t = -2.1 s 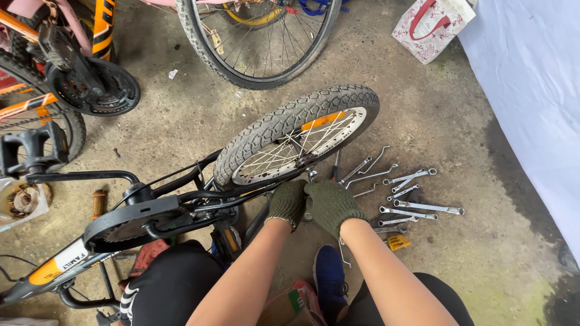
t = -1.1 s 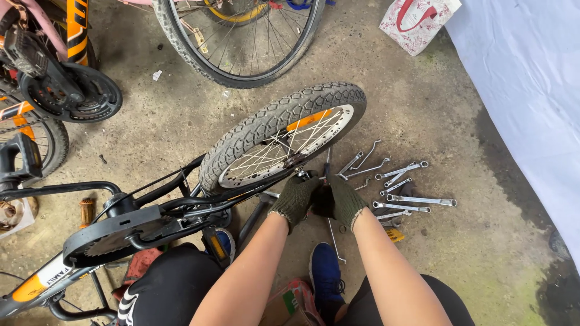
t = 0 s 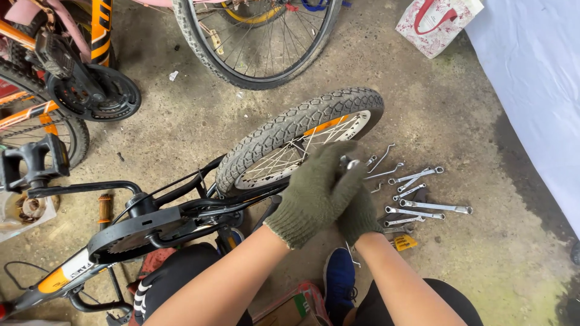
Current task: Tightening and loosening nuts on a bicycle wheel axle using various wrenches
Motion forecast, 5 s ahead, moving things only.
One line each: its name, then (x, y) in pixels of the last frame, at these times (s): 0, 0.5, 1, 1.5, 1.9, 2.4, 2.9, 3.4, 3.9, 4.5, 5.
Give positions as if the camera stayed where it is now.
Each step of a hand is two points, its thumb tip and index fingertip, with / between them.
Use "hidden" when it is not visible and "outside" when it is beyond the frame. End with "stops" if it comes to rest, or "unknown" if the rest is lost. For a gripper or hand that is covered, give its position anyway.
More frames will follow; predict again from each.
long silver offset ring wrench: (348, 164) (326, 178) (304, 191) (308, 193) (314, 190) (317, 187) (322, 186) (326, 182) (374, 159) (351, 150) (354, 158)
left hand: (359, 173)/(353, 149) (310, 192)/(315, 186) (283, 205)/(277, 201) (299, 202)/(296, 192) (304, 206)/(302, 193) (320, 206)/(315, 194) (334, 192)/(330, 191) (345, 178)/(335, 187) (345, 165)/(339, 176) (342, 172)/(324, 160) (359, 178)/(351, 139)
right hand: (332, 186)/(335, 172) (315, 194)/(315, 179) (328, 198)/(330, 191) (328, 201)/(340, 203) (320, 218)/(331, 213) (314, 222)/(326, 224) (321, 199)/(322, 212) (330, 196)/(333, 189) (354, 168)/(347, 172) (340, 158)/(346, 167) (327, 177)/(340, 175)

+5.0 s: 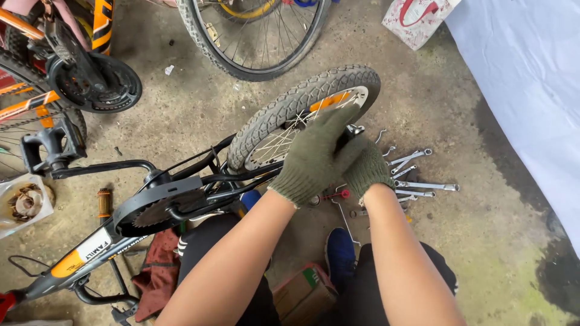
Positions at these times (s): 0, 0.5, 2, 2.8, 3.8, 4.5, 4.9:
long silver offset ring wrench: (353, 131) hidden (313, 170) (319, 167) (352, 141) (352, 142) (323, 161)
left hand: (362, 142)/(354, 109) (346, 144)/(343, 125) (305, 184)/(302, 177) (324, 176)/(326, 177) (344, 138)/(336, 158) (330, 127)/(337, 130) (327, 93)/(334, 87)
right hand: (328, 153)/(338, 153) (324, 168)/(333, 160) (327, 181)/(334, 181) (323, 184)/(328, 190) (337, 151)/(333, 158) (323, 182)/(326, 163) (318, 167)/(320, 157)

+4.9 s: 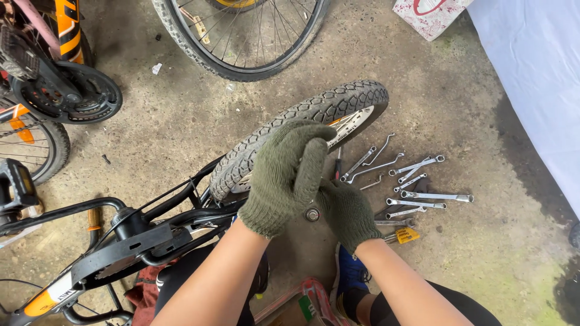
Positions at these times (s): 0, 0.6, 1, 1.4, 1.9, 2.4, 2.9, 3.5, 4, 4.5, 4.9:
long silver offset ring wrench: (324, 187) (284, 209) (297, 185) (319, 183) (355, 168) (356, 172) (286, 210) (335, 179) (299, 184) (322, 184) (321, 185)
left hand: (322, 146)/(333, 134) (310, 138)/(300, 103) (313, 136)/(302, 102) (312, 135)/(300, 103) (312, 137)/(302, 102) (306, 127)/(305, 103) (309, 127)/(303, 102) (309, 127)/(304, 102) (304, 126)/(301, 100) stops
right hand: (318, 195)/(321, 181) (304, 208)/(305, 190) (305, 197)/(314, 183) (307, 190)/(311, 184) (337, 181)/(335, 180) (325, 184)/(330, 176) (305, 206)/(304, 186) (314, 197)/(310, 176) (312, 196)/(308, 177) (312, 197)/(313, 204) (328, 178)/(307, 189)

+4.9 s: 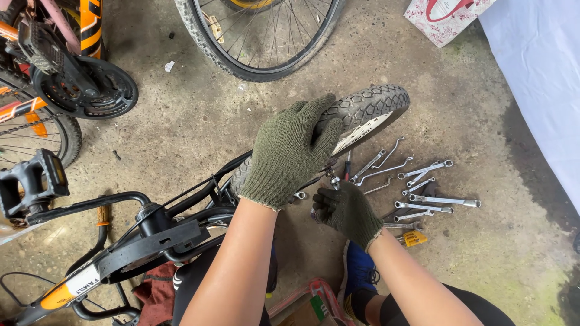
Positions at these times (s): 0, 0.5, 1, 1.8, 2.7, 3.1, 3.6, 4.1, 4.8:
long silver offset ring wrench: (333, 186) (372, 167) (337, 201) (309, 201) (357, 174) (391, 157) (303, 205) (370, 167) (391, 157)
right hand: (341, 179)/(319, 189) (341, 178)/(340, 186) (329, 193)/(334, 184) (317, 204)/(322, 181) (341, 187)/(342, 183) (346, 177)/(349, 176) (318, 202)/(318, 184) (319, 188)/(323, 187) (352, 175)/(355, 174)

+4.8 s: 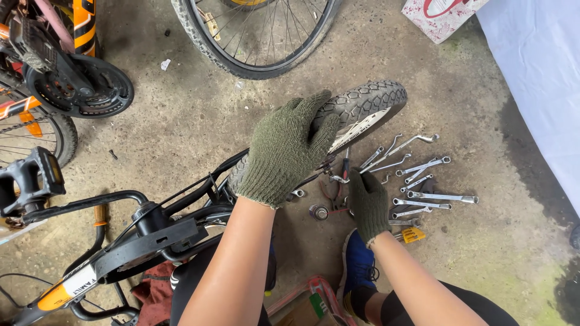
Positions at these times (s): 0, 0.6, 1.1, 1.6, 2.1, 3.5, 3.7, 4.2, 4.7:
long silver offset ring wrench: (388, 155) (299, 206) (369, 170) (376, 160) (297, 205) (386, 157) (319, 202) (382, 160) (372, 162)
right hand: (350, 173)/(352, 172) (318, 201)/(318, 185) (319, 183)/(319, 183) (341, 174)/(344, 175) (316, 201)/(315, 192) (343, 178)/(345, 178) (333, 195)/(332, 188) (321, 192)/(327, 193) (340, 173)/(342, 178)

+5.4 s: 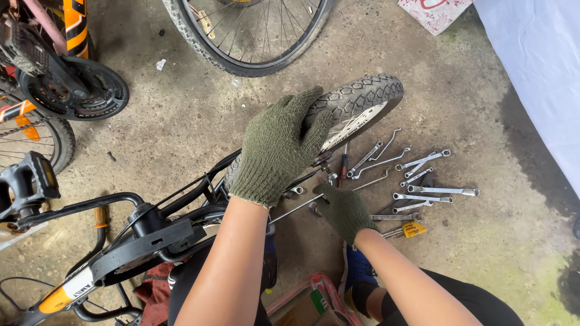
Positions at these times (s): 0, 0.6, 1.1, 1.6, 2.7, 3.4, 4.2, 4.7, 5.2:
long silver offset ring wrench: (298, 207) (349, 171) (384, 150) (295, 199) (311, 198) (322, 193) (376, 245) (387, 223) (389, 136)
left hand: (326, 119)/(319, 94) (326, 117)/(320, 94) (324, 118)/(318, 93) (327, 118)/(318, 95) (326, 119)/(320, 95) (334, 125)/(337, 94) (460, 231)/(456, 173) (420, 177)/(406, 137) (372, 115)/(366, 99)
right hand: (318, 201)/(318, 191) (335, 163)/(331, 179) (344, 169)/(348, 178) (316, 197)/(317, 191) (325, 195)/(323, 189) (338, 193)/(336, 182) (398, 200)/(401, 182) (391, 197)/(396, 189) (390, 165)/(372, 160)

